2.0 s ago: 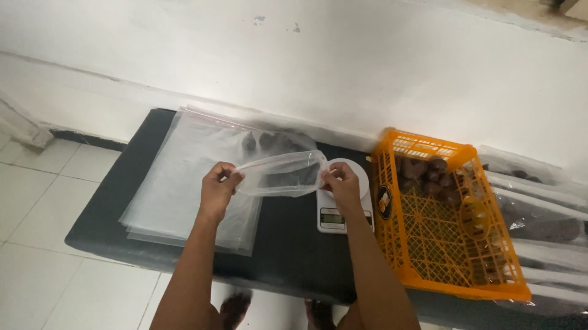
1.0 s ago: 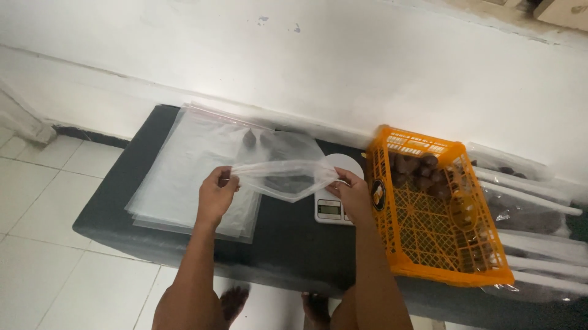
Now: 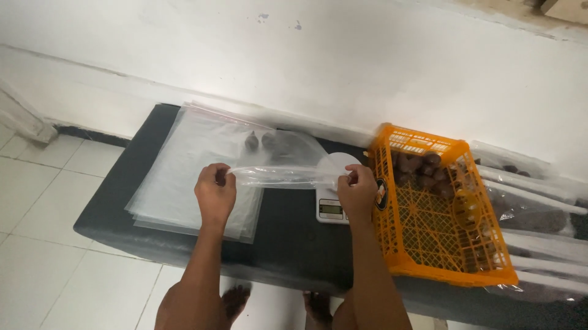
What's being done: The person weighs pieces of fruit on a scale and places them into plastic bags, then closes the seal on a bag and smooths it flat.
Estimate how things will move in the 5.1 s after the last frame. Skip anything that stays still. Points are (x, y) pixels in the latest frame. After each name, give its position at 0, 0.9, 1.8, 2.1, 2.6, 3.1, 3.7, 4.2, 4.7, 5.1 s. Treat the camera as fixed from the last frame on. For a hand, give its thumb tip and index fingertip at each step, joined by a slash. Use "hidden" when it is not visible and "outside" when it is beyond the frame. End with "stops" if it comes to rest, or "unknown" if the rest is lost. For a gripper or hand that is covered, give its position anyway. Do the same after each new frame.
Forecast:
clear zip bag with dark fruit: (283, 161) (283, 170) (287, 183) (286, 181) (281, 173) (280, 184) (281, 192) stops
left hand: (227, 174)/(227, 168) (236, 186)/(236, 183) (248, 197)/(242, 186) (246, 201)/(245, 188) (224, 195)/(222, 190) (220, 211)/(221, 203) (225, 232)/(226, 221) (228, 223)/(228, 216) (226, 222)/(225, 214) (237, 223)/(235, 215)
right hand: (346, 178)/(348, 167) (341, 189)/(343, 183) (341, 200)/(343, 190) (345, 191)/(340, 184) (346, 196)/(346, 189) (334, 209)/(339, 201) (339, 221)/(342, 214) (343, 208)/(342, 208) (346, 215)/(348, 211) (337, 218)/(338, 214)

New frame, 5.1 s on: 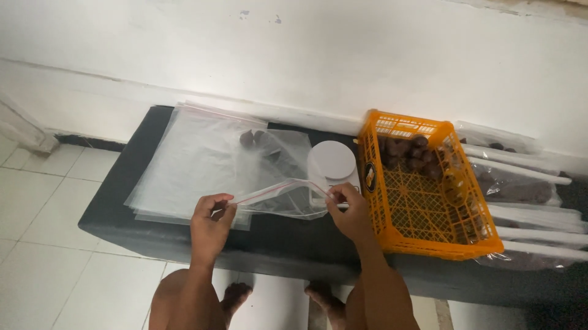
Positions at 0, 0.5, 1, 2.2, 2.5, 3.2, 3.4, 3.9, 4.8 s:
left hand: (232, 207)/(230, 200) (236, 208)/(235, 202) (222, 205)/(222, 201) (238, 224)/(237, 206) (239, 227)/(237, 204) (238, 220)/(238, 211) (242, 222)/(236, 206) (239, 225)/(241, 210) (233, 222)/(233, 205)
right hand: (328, 199)/(329, 194) (345, 195)/(344, 191) (330, 198)/(336, 187) (351, 193)/(350, 183) (359, 193)/(353, 185) (351, 196)/(351, 193) (351, 201)/(350, 197) (340, 201)/(342, 199) (343, 218)/(344, 200)

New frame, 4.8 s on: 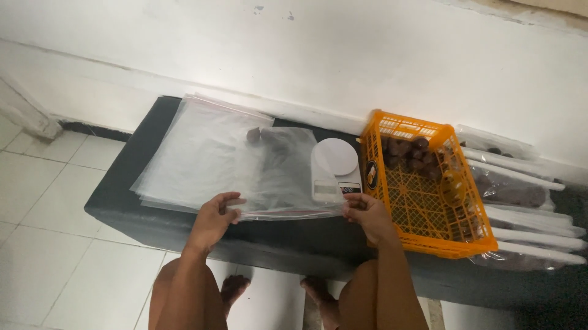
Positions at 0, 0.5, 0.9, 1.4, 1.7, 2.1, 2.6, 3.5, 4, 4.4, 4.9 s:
clear zip bag with dark fruit: (283, 176) (284, 175) (283, 176) (285, 179) (286, 178) (288, 175) (290, 173) (281, 179) (292, 144) (288, 121) (270, 96)
left hand: (239, 212)/(239, 196) (236, 211)/(236, 192) (242, 212)/(238, 196) (250, 219)/(247, 202) (245, 222)/(246, 203) (252, 213)/(252, 198) (263, 213)/(260, 195) (232, 216)/(237, 206) (236, 136)/(248, 129) (221, 61)/(238, 51) (205, 68)/(218, 60)
right hand: (344, 213)/(346, 196) (347, 209)/(346, 193) (343, 211)/(346, 194) (339, 212)/(341, 191) (340, 209)/(347, 194) (336, 207)/(346, 191) (283, 211)/(283, 218) (322, 217)/(320, 217) (346, 156)/(342, 155) (368, 83)/(364, 90) (339, 85)/(334, 83)

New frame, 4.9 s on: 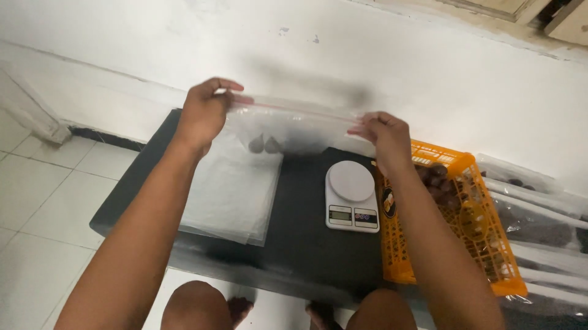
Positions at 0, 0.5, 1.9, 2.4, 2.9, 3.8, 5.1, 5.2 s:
clear zip bag with dark fruit: (292, 126) (274, 194) (274, 194) (278, 199) (272, 195) stops
left hand: (228, 97)/(241, 89) (222, 202)/(216, 179) (277, 177)/(265, 158) (283, 170)/(287, 160) (261, 165)/(248, 157) (277, 205)/(261, 189) (308, 181)/(301, 161) (312, 183)/(301, 162)
right hand: (364, 117)/(358, 115) (333, 219)/(335, 216) (281, 181)/(287, 162) (290, 164)/(291, 157) (286, 174)/(290, 157) (294, 242)/(299, 218) (309, 247)/(311, 220) (308, 247)/(310, 219)

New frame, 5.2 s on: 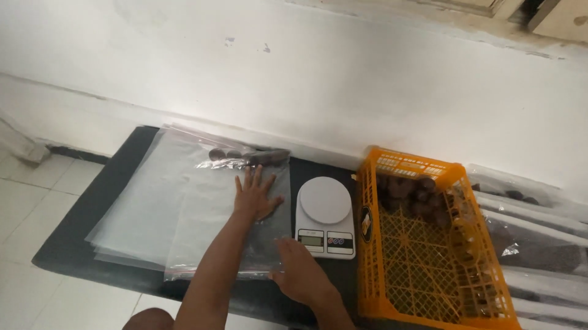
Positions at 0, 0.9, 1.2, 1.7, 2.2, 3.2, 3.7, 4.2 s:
left hand: (284, 197)/(274, 173) (249, 232)/(228, 207) (237, 243)/(216, 219) (218, 244)/(190, 225) (238, 243)/(210, 220) (259, 227)/(254, 204) (229, 275)/(237, 265) (227, 263)/(232, 255)
right hand: (269, 274)/(275, 241) (278, 259)/(277, 236) (242, 258)/(245, 226) (244, 268)/(248, 237) (248, 289)/(255, 252) (266, 292)/(259, 268) (271, 270)/(268, 271) (267, 282)/(264, 270)

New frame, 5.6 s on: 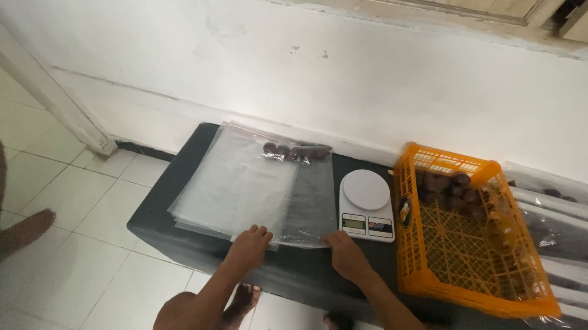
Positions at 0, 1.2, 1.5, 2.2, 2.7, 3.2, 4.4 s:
left hand: (260, 248)/(267, 241) (261, 238)/(266, 232) (263, 243)/(266, 236) (260, 236)/(261, 229) (258, 229)/(261, 227) (255, 231)/(258, 224) (244, 221)/(250, 216)
right hand: (335, 245)/(323, 240) (313, 242)/(306, 239) (318, 246)/(309, 238) (317, 235)/(314, 232) (315, 237)/(311, 235) (324, 236)/(316, 233) (326, 224)/(321, 222)

